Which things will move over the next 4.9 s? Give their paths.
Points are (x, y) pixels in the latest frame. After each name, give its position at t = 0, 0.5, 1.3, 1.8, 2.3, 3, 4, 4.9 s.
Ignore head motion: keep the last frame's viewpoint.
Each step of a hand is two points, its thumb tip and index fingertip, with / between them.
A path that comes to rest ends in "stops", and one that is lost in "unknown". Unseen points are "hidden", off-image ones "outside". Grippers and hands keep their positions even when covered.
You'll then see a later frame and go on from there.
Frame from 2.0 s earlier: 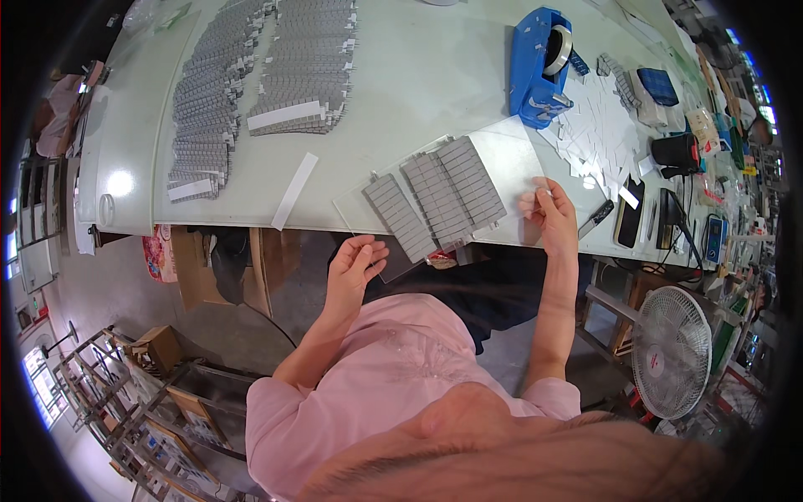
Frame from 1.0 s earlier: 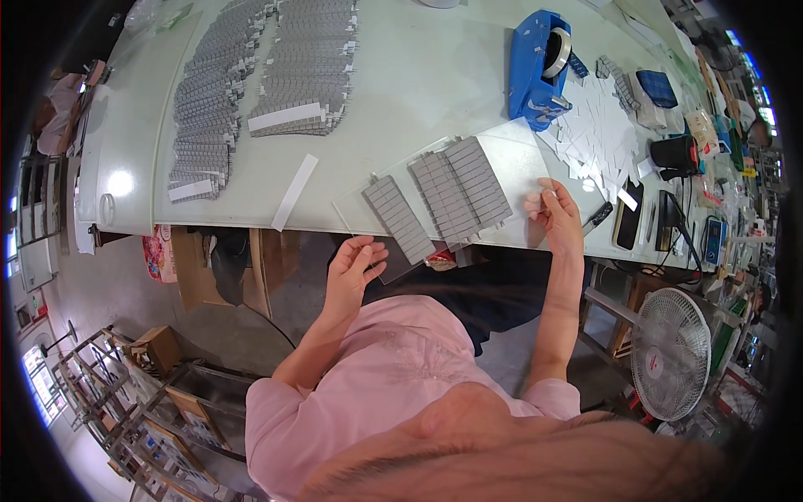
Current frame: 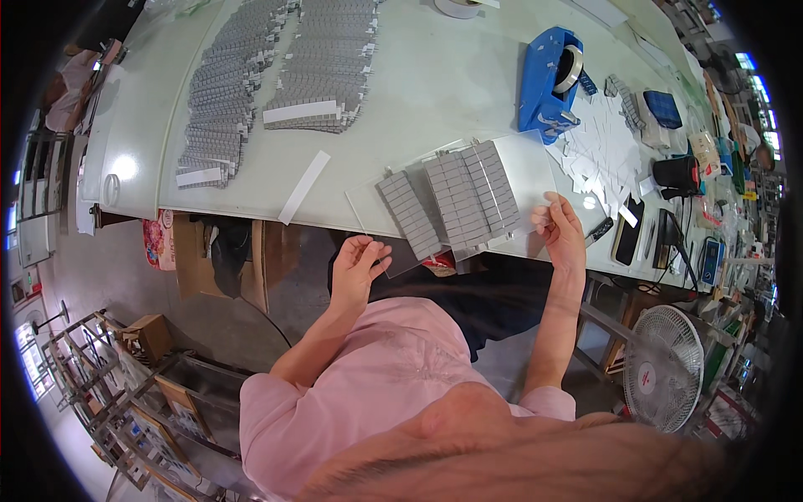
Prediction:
clear plate with wide stack of gray solar cell strips: (478, 195) (487, 192) (505, 197) (511, 196) (519, 212) (519, 224) (517, 227) (530, 226)
clear plate with narrow stack of gray solar cell strips: (409, 215) (414, 208) (414, 209) (414, 208) (412, 209) (393, 208) (390, 210) (399, 218)
left hand: (372, 245)/(372, 240) (376, 241)/(377, 240) (382, 248)/(391, 227) (386, 250)/(401, 229) (385, 259)/(401, 227) (369, 259)/(381, 228) (364, 274)/(361, 256) (377, 252)/(386, 243)
right hand: (556, 202)/(546, 192) (563, 204)/(554, 194) (576, 217)/(568, 207) (581, 221)/(573, 210) (585, 240)/(578, 229) (572, 269)/(568, 259) (570, 269)/(562, 265) (576, 269)/(572, 266)

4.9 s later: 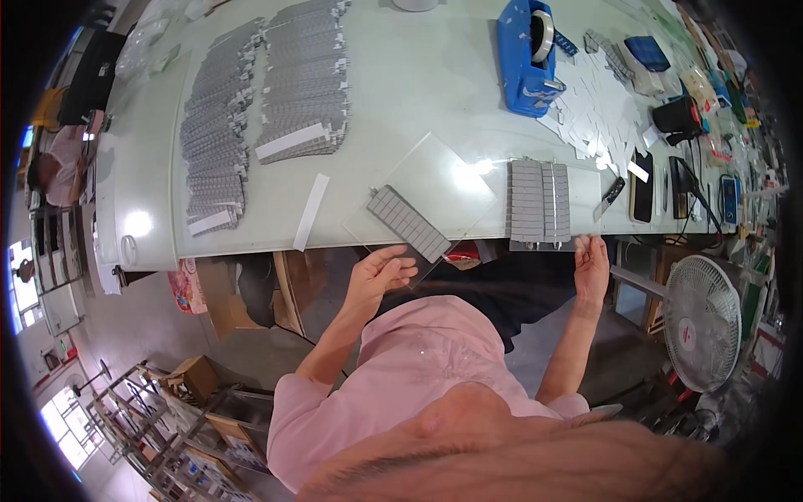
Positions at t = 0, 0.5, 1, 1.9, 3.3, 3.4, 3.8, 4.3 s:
clear plate with wide stack of gray solar cell strips: (543, 202) (550, 193) (513, 177) (474, 168) (411, 150) (414, 142) (407, 109) (415, 72)
clear plate with narrow stack of gray solar cell strips: (410, 222) (382, 229) (252, 235) (171, 258) (150, 241) stops
left hand: (396, 260)/(403, 249) (367, 271)/(377, 257) (256, 281)/(261, 262) (180, 284)/(182, 273) (153, 259)/(160, 264) (169, 227)/(176, 230) (348, 24)/(351, 26) (385, 17)/(387, 25)
right hand: (597, 237)/(593, 235) (606, 229)/(601, 226) (585, 195)/(578, 192) (556, 170)/(550, 169) (476, 83)/(469, 93) (471, 71)/(464, 82) (452, 39)/(447, 51) (452, 8)/(447, 20)

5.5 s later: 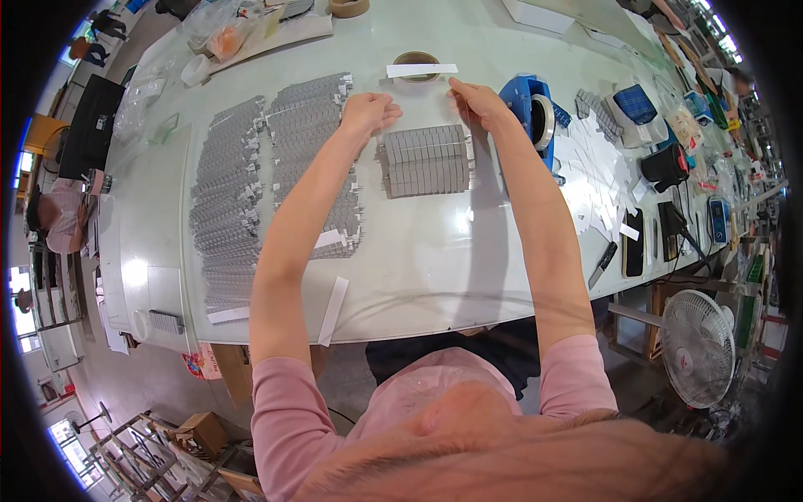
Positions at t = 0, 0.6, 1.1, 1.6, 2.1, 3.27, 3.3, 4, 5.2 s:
solar cell strip with gray back and blue front: hidden hidden hidden hidden hidden (434, 208) (435, 209) (452, 277) (452, 278)
left hand: (387, 94)/(391, 102) (388, 94)/(391, 101) (362, 112)/(363, 96) (382, 248)/(392, 217) (412, 297)/(413, 268) (434, 309)/(440, 283) (435, 309)/(440, 283) (426, 327)/(431, 305) (414, 310)/(413, 293)
right hand: (448, 78)/(446, 95) (447, 78)/(444, 95) (471, 103)/(479, 90) (440, 194)/(433, 160) (434, 196)/(429, 165) (456, 245)/(444, 224) (455, 246)/(444, 225) (482, 304)/(480, 280) (545, 306)/(548, 300)

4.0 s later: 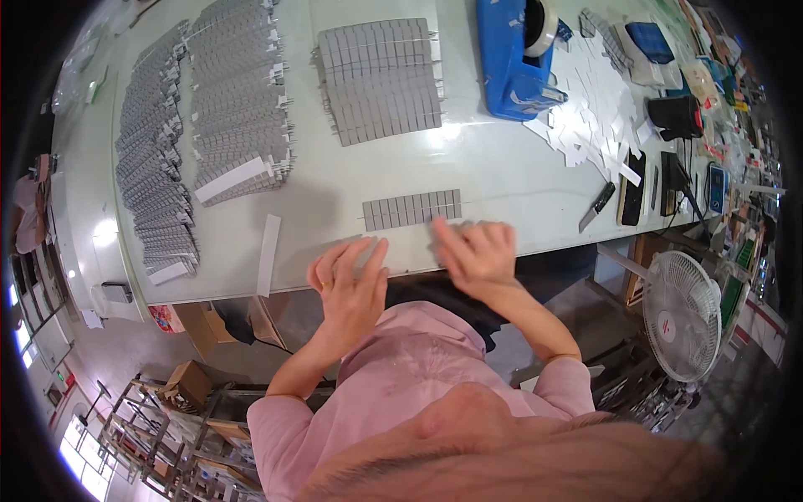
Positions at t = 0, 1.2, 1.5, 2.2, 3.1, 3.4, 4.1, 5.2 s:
white paper strip: hidden (512, 240) (400, 281) (381, 283) (420, 217) (420, 214) (416, 214) (413, 210)
left hand: (381, 270)/(385, 245) (366, 248)/(363, 230) (372, 256)/(374, 239) (377, 257)/(375, 236) (368, 251)/(368, 226) (366, 251)/(368, 226) (367, 251)/(369, 225) (405, 261)/(407, 236)
right hand: (449, 242)/(447, 214) (526, 251)/(531, 243) (422, 275)/(424, 269) (392, 257)/(399, 251) (441, 209)/(443, 208) (439, 207)/(441, 207) (453, 207)/(454, 197) (432, 243)/(425, 231)

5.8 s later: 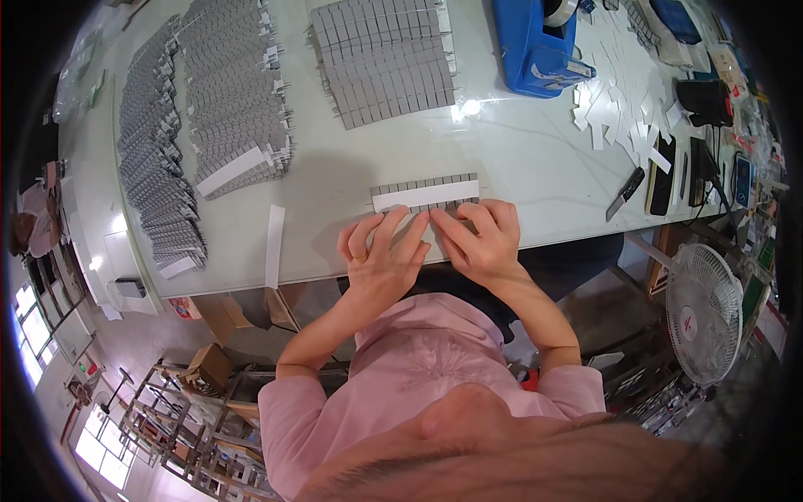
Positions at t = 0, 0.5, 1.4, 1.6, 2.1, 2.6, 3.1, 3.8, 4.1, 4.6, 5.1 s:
piece of clear tape: hidden hidden hidden (570, 71) (561, 115) (569, 136) (434, 251) (430, 200) (428, 201) hidden hidden
left hand: (421, 243)/(425, 219) (427, 243)/(433, 219) (440, 233)/(455, 206) (504, 155)/(517, 135) (552, 73)/(551, 74) (549, 110)/(546, 107) (387, 266)/(378, 262) (386, 213)/(379, 218) (387, 212)/(377, 216) (380, 211)/(364, 207) (407, 245)/(409, 223)
right hand: (444, 227)/(439, 212) (450, 227)/(446, 212) (581, 66)/(584, 59) (575, 82)/(578, 79) (562, 160)/(564, 157) (574, 172)/(574, 171) (474, 235)/(477, 231) (472, 200)/(481, 200) (471, 198)/(482, 200) (475, 210)/(467, 194) (437, 231)/(425, 217)

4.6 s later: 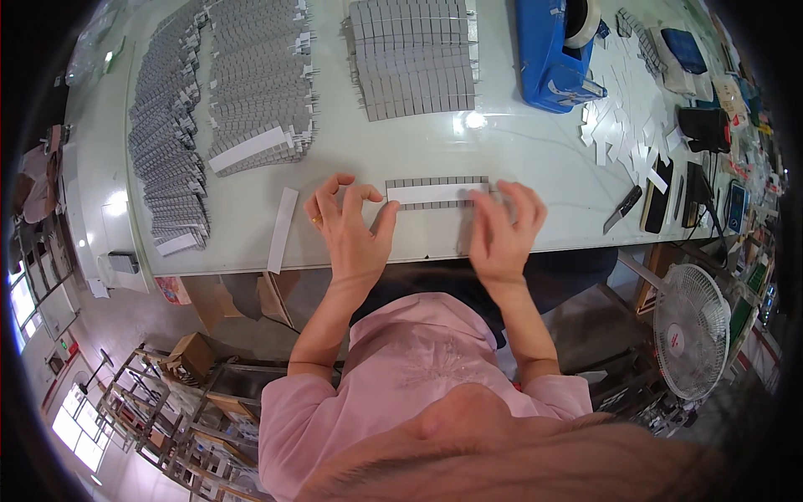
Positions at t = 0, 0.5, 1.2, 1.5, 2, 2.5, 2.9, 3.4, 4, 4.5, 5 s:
solar cell strip with gray back and blue front: (437, 193) (439, 193) (438, 194) (438, 193) (437, 193) (433, 191) (435, 200) (433, 198) (430, 225) (434, 212) (433, 227)
white paper strip: (437, 193) (439, 193) (438, 194) (438, 193) (437, 193) (434, 191) (437, 201) (435, 199) (434, 227) hidden hidden
left hand: (391, 206)/(377, 199) (413, 241)/(419, 219) (414, 239)/(420, 216) (413, 238)/(417, 213) (390, 233)/(395, 207) (389, 233)/(391, 203) (422, 259)/(413, 205) (461, 256)/(466, 211) (441, 255)/(448, 224) (450, 281)/(460, 255) (427, 255)/(430, 223)
right hand: (482, 213)/(478, 196) (444, 230)/(435, 215) (443, 229)/(434, 212) (442, 228)/(435, 212) (421, 231)/(412, 210) (500, 222)/(499, 204) (523, 226)/(526, 210) (490, 227)/(487, 215) (505, 228)/(510, 213) (537, 228)/(547, 211) (533, 222)/(539, 207)

